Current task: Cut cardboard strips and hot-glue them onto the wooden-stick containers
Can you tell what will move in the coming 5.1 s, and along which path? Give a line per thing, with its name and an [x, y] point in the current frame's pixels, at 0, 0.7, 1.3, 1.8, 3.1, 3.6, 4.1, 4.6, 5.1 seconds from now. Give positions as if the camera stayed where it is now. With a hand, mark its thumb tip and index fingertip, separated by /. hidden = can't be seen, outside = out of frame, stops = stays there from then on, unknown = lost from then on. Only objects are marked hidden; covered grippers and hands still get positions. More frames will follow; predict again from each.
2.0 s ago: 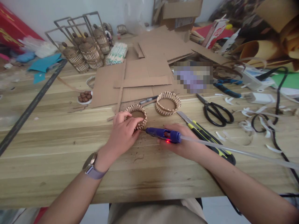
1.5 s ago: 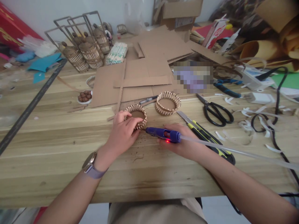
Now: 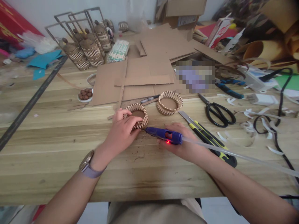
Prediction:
blue hot glue gun: [164, 135] [166, 135] [166, 135] [166, 136] [166, 135] [166, 135] [167, 134] [169, 130] [171, 136]
left hand: [138, 126]/[142, 121] [138, 128]/[140, 120] [136, 127]/[139, 119] [135, 127]/[136, 118] [136, 128]/[138, 118] [136, 127]/[138, 119] [135, 127]/[137, 118] [134, 127]/[135, 118] [138, 129]/[139, 120]
right hand: [158, 139]/[165, 142] [160, 139]/[168, 142] [160, 138]/[169, 142] [159, 140]/[165, 141] [159, 139]/[169, 143] [159, 139]/[169, 142] [159, 138]/[170, 142] [161, 134]/[173, 138] [159, 138]/[167, 141]

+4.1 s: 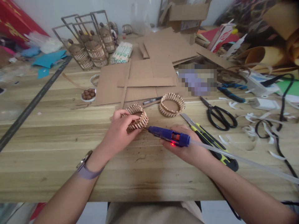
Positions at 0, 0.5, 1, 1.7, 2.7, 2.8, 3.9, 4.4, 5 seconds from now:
blue hot glue gun: [169, 136] [171, 132] [173, 137] [170, 139] [176, 136] [177, 131] [174, 132] stops
left hand: [137, 128]/[139, 119] [136, 128]/[138, 118] [140, 130]/[141, 121] [141, 130]/[142, 123] [140, 130]/[141, 122] [137, 128]/[141, 123] [132, 128]/[140, 118] [125, 129]/[140, 113] [129, 129]/[142, 120]
right hand: [161, 139]/[172, 144] [163, 135]/[175, 140] [161, 139]/[169, 142] [160, 140]/[170, 145] [164, 136]/[173, 141] [165, 133]/[170, 135] [163, 136]/[172, 139] stops

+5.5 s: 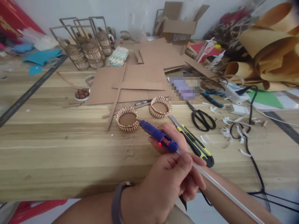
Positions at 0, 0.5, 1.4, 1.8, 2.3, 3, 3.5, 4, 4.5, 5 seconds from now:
left hand: [200, 153]/[204, 168] [201, 177]/[206, 191] [127, 128]/[128, 127] stops

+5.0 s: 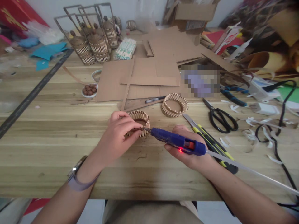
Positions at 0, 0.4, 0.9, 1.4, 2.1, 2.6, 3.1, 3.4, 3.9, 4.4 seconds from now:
blue hot glue gun: [178, 141] [179, 141] [178, 140] [175, 145] [175, 145] [175, 146] [176, 144] [174, 141] [185, 124] [182, 124]
round wooden-stick container: [138, 124] [138, 124] [137, 124] [135, 121] [137, 121] [136, 121] [135, 121] [133, 120] [144, 124] [143, 124]
left hand: [141, 130]/[142, 129] [142, 130]/[142, 129] [138, 128]/[140, 128] [134, 123]/[133, 122] [135, 124]/[135, 123] [134, 124]/[134, 122] [133, 123]/[133, 121] [132, 122]/[132, 120] [145, 138]/[147, 136] [118, 119]/[116, 123]
right hand: [164, 144]/[173, 148] [165, 143]/[175, 148] [165, 142]/[176, 148] [163, 147]/[171, 149] [162, 146]/[176, 152] [163, 149]/[176, 152] [164, 145]/[175, 151] [164, 143]/[176, 149] [176, 145]/[170, 129] [182, 145]/[177, 134]

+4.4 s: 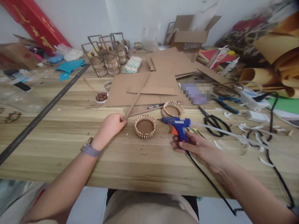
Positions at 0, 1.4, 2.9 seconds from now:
blue hot glue gun: [178, 126] [168, 127] [168, 127]
long narrow cardboard strip: [138, 97] [181, 79] [182, 64]
left hand: [124, 121]/[123, 125] [145, 141]/[144, 137] [151, 139]/[149, 137]
right hand: [177, 142]/[174, 135] [152, 135]/[152, 138] [148, 133]/[151, 135]

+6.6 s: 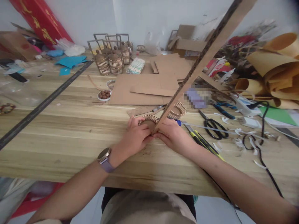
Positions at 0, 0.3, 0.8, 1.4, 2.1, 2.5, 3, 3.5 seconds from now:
round wooden-stick container: [149, 125] [149, 125] [150, 125] [148, 125] [151, 120] [152, 120] [150, 123] [147, 125]
round wooden-stick container: [177, 110] [177, 110] [177, 110] [177, 110] [177, 110] [177, 110] [164, 105] [151, 119]
long narrow cardboard strip: [196, 70] [198, 69] [202, 70] [215, 65] [237, 64] [213, 50] [233, 58] [220, 94]
left hand: [155, 136]/[152, 138] [155, 136]/[152, 138] [150, 135]/[151, 135] [149, 133]/[150, 138] [160, 133]/[168, 124] [161, 127]/[167, 126] [132, 118]/[132, 113] [143, 136]/[137, 113]
right hand: [154, 132]/[154, 135] [153, 132]/[154, 135] [154, 132]/[154, 135] [154, 134]/[153, 136] [154, 134]/[151, 134] [171, 117]/[169, 116] [173, 112]/[168, 114] [161, 125]/[155, 127]

